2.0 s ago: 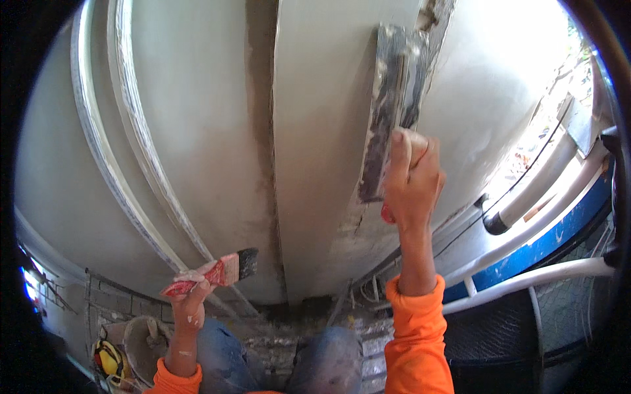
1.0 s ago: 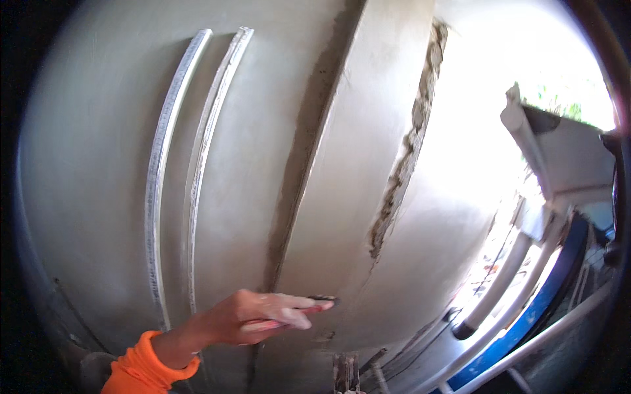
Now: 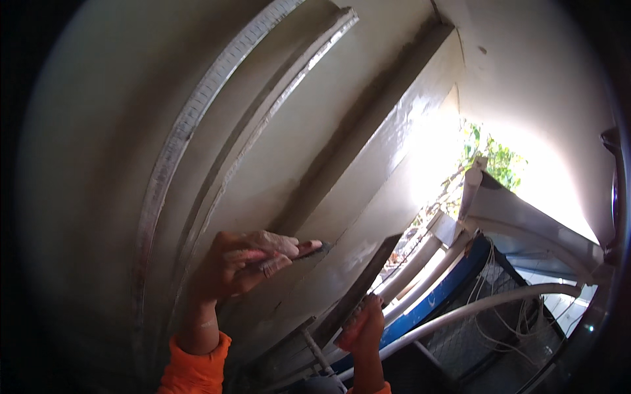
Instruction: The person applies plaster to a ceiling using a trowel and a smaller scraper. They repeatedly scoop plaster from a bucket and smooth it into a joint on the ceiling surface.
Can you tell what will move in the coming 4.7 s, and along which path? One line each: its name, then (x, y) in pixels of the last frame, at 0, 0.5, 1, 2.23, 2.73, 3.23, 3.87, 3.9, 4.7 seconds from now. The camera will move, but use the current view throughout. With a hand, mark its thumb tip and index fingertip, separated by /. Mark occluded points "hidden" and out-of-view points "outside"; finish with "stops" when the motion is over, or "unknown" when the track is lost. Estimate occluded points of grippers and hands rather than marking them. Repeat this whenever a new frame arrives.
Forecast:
steel finishing trowel with red handle: (359, 289) (402, 221) (386, 233) (362, 244) (360, 246) (348, 240) (365, 240) (367, 241) (363, 228)
red paintbrush with black bristles: (284, 253) (286, 259) (327, 276) (415, 297) (396, 252) (288, 215) (190, 205) (195, 204) (168, 184)
left hand: (285, 262)/(292, 253) (289, 267)/(292, 258) (327, 285)/(331, 275) (415, 302)/(413, 296) (384, 259)/(419, 234) (302, 239)/(234, 186) (186, 269)/(119, 181) (192, 264)/(132, 181) (183, 225)/(69, 132)
right hand: (379, 299)/(364, 298) (427, 232)/(406, 220) (399, 244)/(385, 240) (372, 251)/(359, 243) (368, 254)/(351, 248) (365, 248)/(346, 245) (383, 250)/(369, 234) (386, 250)/(373, 234) (389, 240)/(370, 228)

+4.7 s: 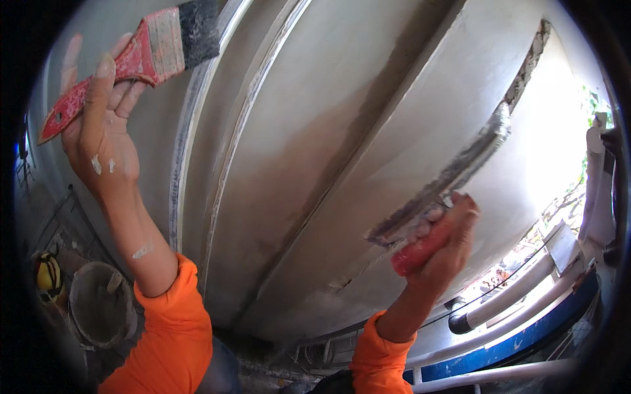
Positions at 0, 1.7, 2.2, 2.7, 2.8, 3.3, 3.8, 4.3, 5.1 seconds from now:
steel finishing trowel with red handle: (442, 189) (218, 289) (165, 303) (203, 273) (221, 251) (413, 227) (473, 106) (468, 101) (439, 136)
red paintbrush with black bristles: (136, 61) hidden hidden hidden (72, 55) (128, 81) (170, 76) stops
right hand: (476, 214)/(456, 194) (230, 332)/(241, 327) (179, 324)/(184, 316) (235, 304)/(240, 303) (262, 299)/(255, 312) (449, 267)/(411, 247) (508, 104)/(482, 111) (501, 94)/(479, 108) (456, 147)/(438, 157)

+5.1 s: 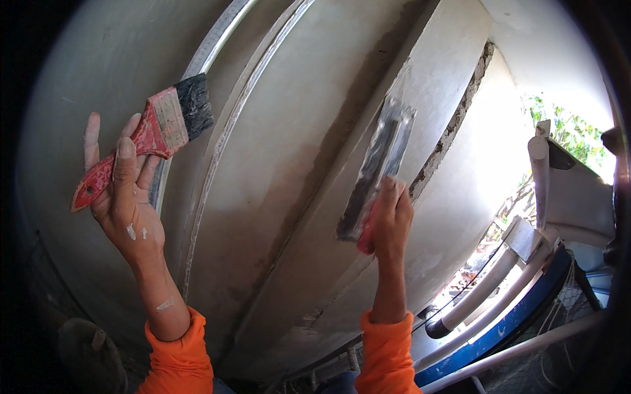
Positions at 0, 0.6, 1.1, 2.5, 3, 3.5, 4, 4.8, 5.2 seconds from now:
steel finishing trowel with red handle: (378, 172) (400, 126) (368, 172) (350, 234) (381, 169) (344, 270) (397, 144) (347, 229) (371, 181)
red paintbrush with black bristles: (146, 139) (147, 138) (146, 138) (164, 141) (175, 143) (296, 194) (290, 224) (192, 155) (204, 162)
left hand: (121, 144)/(114, 123) (123, 148)/(128, 124) (121, 141)/(111, 121) (143, 143)/(140, 122) (156, 146)/(135, 121) (291, 215)/(291, 187) (297, 240)/(308, 232) (167, 171)/(162, 140) (187, 174)/(182, 144)
right hand: (393, 180)/(379, 189) (429, 111)/(410, 129) (385, 177)/(372, 187) (364, 253)/(356, 256) (395, 179)/(384, 189) (378, 284)/(343, 288) (426, 145)/(408, 158) (353, 253)/(346, 257) (382, 193)/(375, 206)

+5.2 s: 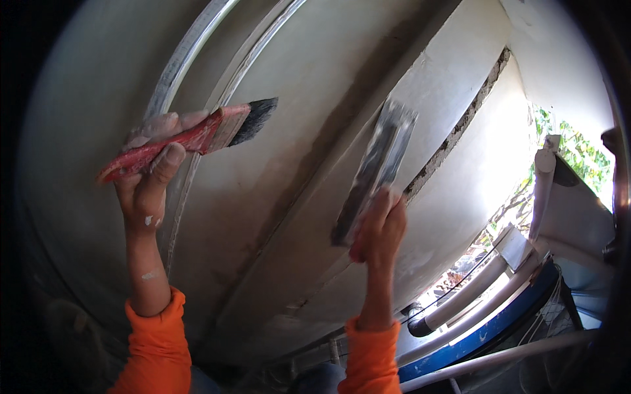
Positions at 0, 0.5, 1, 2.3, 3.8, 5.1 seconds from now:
steel finishing trowel with red handle: (376, 174) (398, 146) (344, 232) (369, 178) (359, 184) (353, 229)
red paintbrush with black bristles: (194, 138) (205, 142) (202, 143) (215, 140) (211, 184) (213, 179)
left hand: (173, 150)/(171, 115) (184, 155)/(179, 118) (182, 154)/(174, 121) (193, 144)/(178, 102) (217, 199)/(221, 184) (219, 191)/(227, 172)
right hand: (386, 189)/(376, 201) (420, 155)/(403, 171) (345, 259)/(348, 263) (373, 200)/(367, 208) (362, 200)/(355, 205) (359, 253)/(353, 258)

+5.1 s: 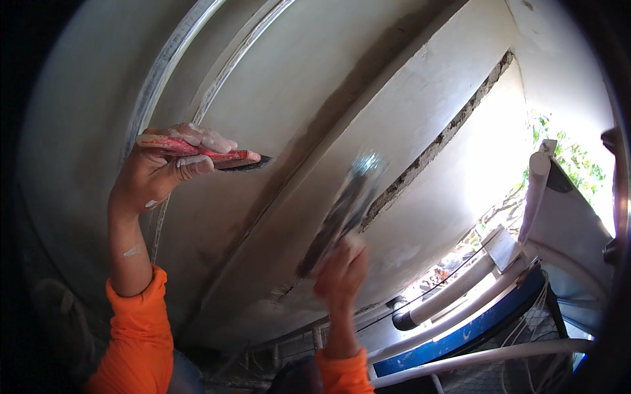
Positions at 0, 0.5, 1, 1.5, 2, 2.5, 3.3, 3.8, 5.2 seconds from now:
steel finishing trowel with red handle: (343, 215) (379, 147) (282, 272) (370, 245) (328, 189) (263, 273) (294, 228) (245, 305) (235, 296)
red paintbrush with black bristles: (205, 154) (207, 154) (243, 163) (324, 271) (147, 114) (200, 122) (187, 122) (177, 236) (169, 344)
left hand: (211, 167)/(220, 148) (212, 167)/(222, 150) (236, 174)/(241, 162) (307, 295)/(327, 286) (122, 118)/(133, 93) (164, 120)/(178, 89) (169, 115)/(178, 78) (147, 261)/(147, 237) (171, 352)/(173, 348)
right hand: (348, 239)/(341, 244) (397, 149)/(381, 166) (276, 296)/(281, 293) (399, 257)/(372, 241) (330, 211)/(322, 214) (256, 295)/(260, 296) (285, 251)/(288, 253) (239, 323)/(245, 320) (226, 312)/(233, 310)

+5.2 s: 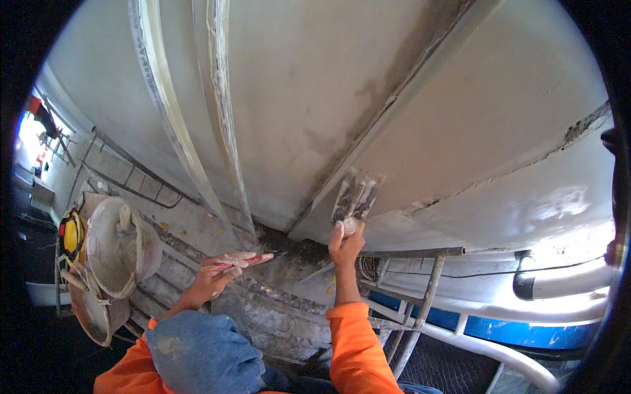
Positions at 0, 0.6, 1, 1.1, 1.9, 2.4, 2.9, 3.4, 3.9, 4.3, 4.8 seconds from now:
steel finishing trowel with red handle: (356, 201) (401, 161) (347, 218) (361, 230) (419, 170) (367, 229) (491, 152) (370, 229) (416, 173) (352, 224) (341, 276)
red paintbrush with black bristles: (242, 262) (247, 254) (242, 255) (241, 253) (249, 246) (242, 251) (248, 248) (251, 252) (251, 251) (253, 251) (355, 247)
left hand: (241, 273)/(245, 267) (244, 263)/(250, 257) (236, 264)/(240, 256) (238, 262)/(243, 252) (245, 253)/(251, 245) (240, 258)/(245, 248) (246, 255)/(250, 244) (244, 258)/(251, 250) (246, 257)/(251, 252) (245, 257)/(250, 256) (342, 276)/(358, 275)
right hand: (339, 221)/(348, 220) (370, 199)/(379, 199) (334, 239)/(344, 238) (348, 248)/(356, 244) (392, 199)/(395, 203) (353, 247)/(361, 245) (473, 188)/(465, 193) (359, 242)/(364, 244) (394, 205)/(393, 206) (343, 242)/(346, 243) (368, 267)/(353, 244)

